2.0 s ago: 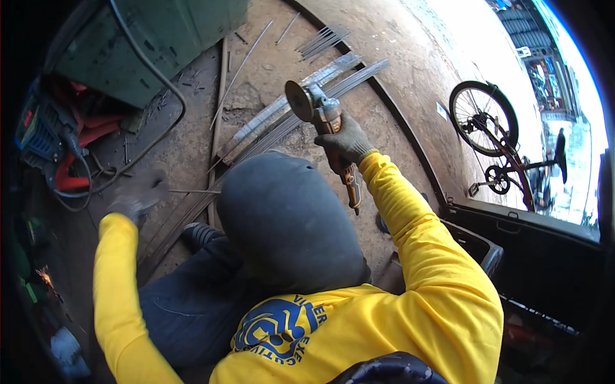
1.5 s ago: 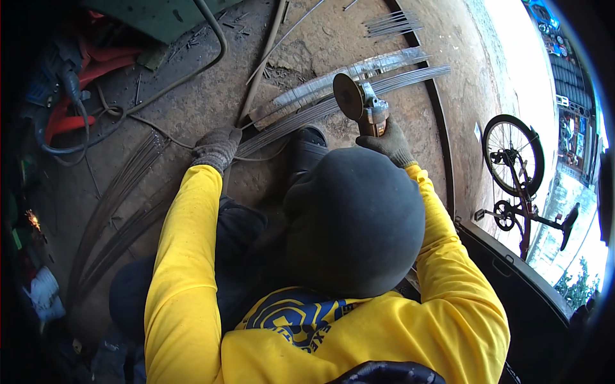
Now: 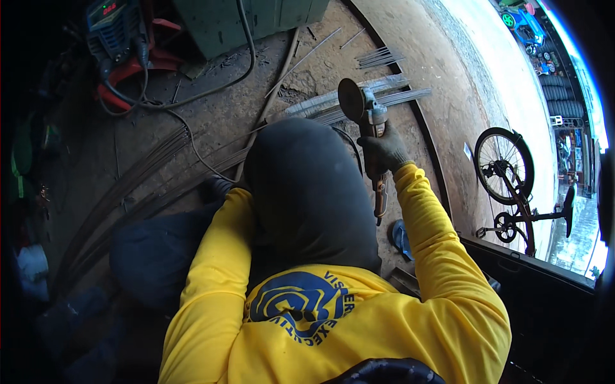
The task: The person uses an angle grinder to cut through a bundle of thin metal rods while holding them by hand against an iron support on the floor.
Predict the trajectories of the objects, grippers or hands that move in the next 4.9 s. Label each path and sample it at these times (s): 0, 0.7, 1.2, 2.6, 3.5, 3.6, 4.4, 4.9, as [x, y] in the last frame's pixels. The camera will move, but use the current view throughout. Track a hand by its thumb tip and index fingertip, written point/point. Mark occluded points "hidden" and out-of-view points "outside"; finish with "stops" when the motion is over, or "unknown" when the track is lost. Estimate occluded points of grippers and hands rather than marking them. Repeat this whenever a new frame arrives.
orange angle grinder: [371, 125] [349, 134] [338, 127] [333, 127] [334, 128] [332, 125] [334, 129] [334, 129]
left hand: [272, 160]/[268, 160] [243, 140]/[235, 146] [241, 139]/[231, 148] stops
right hand: [360, 140]/[370, 123] [340, 148]/[355, 134] [332, 143]/[347, 128] [327, 144]/[341, 127] [329, 144]/[341, 126] [325, 141]/[341, 124] [330, 144]/[344, 128] [329, 146]/[343, 127]

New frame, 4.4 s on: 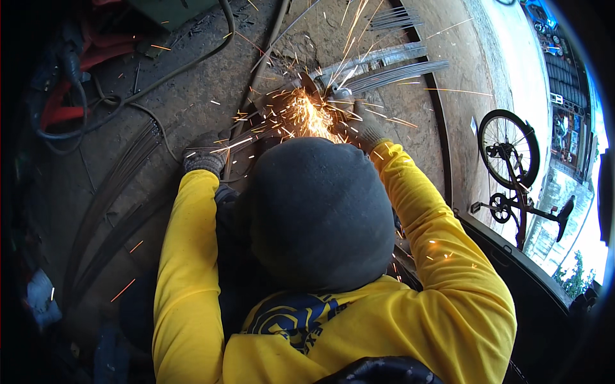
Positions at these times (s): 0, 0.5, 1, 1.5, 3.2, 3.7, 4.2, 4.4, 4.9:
orange angle grinder: [338, 106] [339, 107] [340, 96] [366, 111] [374, 130] [374, 130] [373, 131] [371, 130] [368, 127]
thin metal rod: [248, 119] [248, 117] [247, 118] [343, 46] stops
left hand: [225, 130]/[216, 139] [225, 129]/[213, 139] [225, 128]/[214, 138] [192, 156]/[187, 160] [212, 140]/[204, 138] [223, 135]/[213, 135] stops
right hand: [333, 126]/[349, 103] [333, 129]/[349, 102] [330, 118]/[347, 96] [349, 130]/[366, 112] [360, 144]/[376, 130] [360, 144]/[376, 131] [359, 145]/[377, 129] [358, 145]/[375, 130] [354, 143]/[372, 127]

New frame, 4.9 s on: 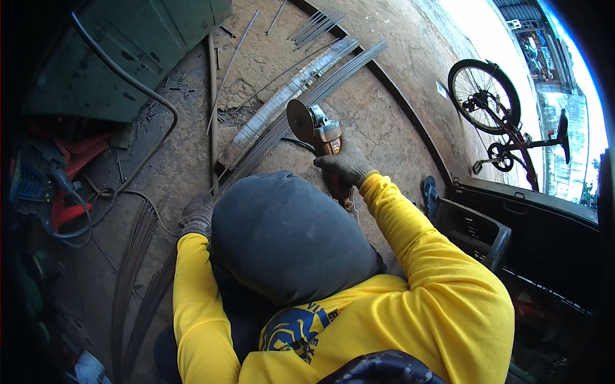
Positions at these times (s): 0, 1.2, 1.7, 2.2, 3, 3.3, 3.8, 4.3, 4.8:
orange angle grinder: [327, 141] [315, 133] [298, 138] [297, 138] [301, 137] [297, 138] stops
right hand: [318, 161]/[333, 139] [313, 156]/[323, 129] [298, 159]/[303, 133] [297, 160]/[306, 135] [300, 159]/[309, 134] [297, 161]/[305, 133] stops

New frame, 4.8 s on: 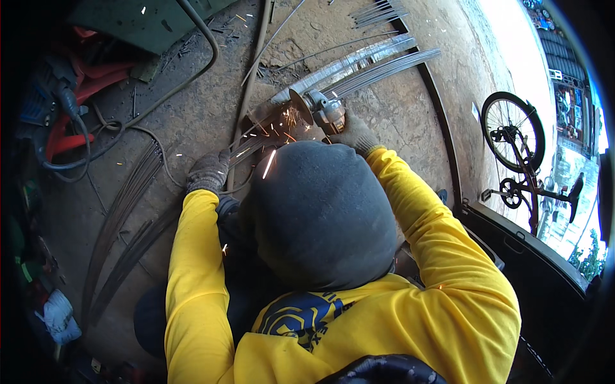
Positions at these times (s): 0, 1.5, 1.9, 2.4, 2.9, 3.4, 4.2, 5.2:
orange angle grinder: [330, 117] [330, 115] [327, 112] [327, 111] [350, 106] [359, 116] [362, 117] [365, 122]
thin metal rod: [249, 131] [248, 131] [248, 132] [249, 131] [251, 132] [255, 126] [335, 46] [335, 46]
left hand: [226, 148]/[218, 155] [229, 146]/[219, 157] [228, 147]/[219, 156] [228, 146]/[219, 155] [231, 145]/[220, 153] [239, 132]/[226, 143] [206, 165]/[201, 164] [220, 142]/[214, 144]
right hand: [327, 139]/[338, 113] [326, 136]/[340, 110] [325, 136]/[337, 109] [323, 134]/[337, 107] [337, 127]/[352, 111] [344, 138]/[359, 122] [346, 137]/[363, 120] [351, 140]/[367, 123]

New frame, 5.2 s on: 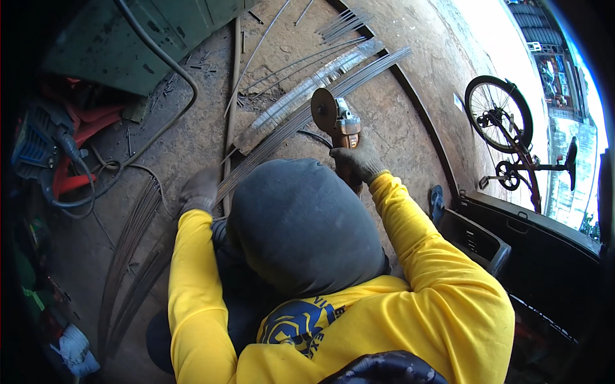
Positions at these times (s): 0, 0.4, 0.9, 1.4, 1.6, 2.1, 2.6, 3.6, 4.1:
left hand: [213, 172]/[209, 174] [207, 182]/[203, 182] [217, 170]/[210, 174] [221, 162]/[212, 171] [220, 167]/[211, 177] [221, 167]/[212, 175] stops

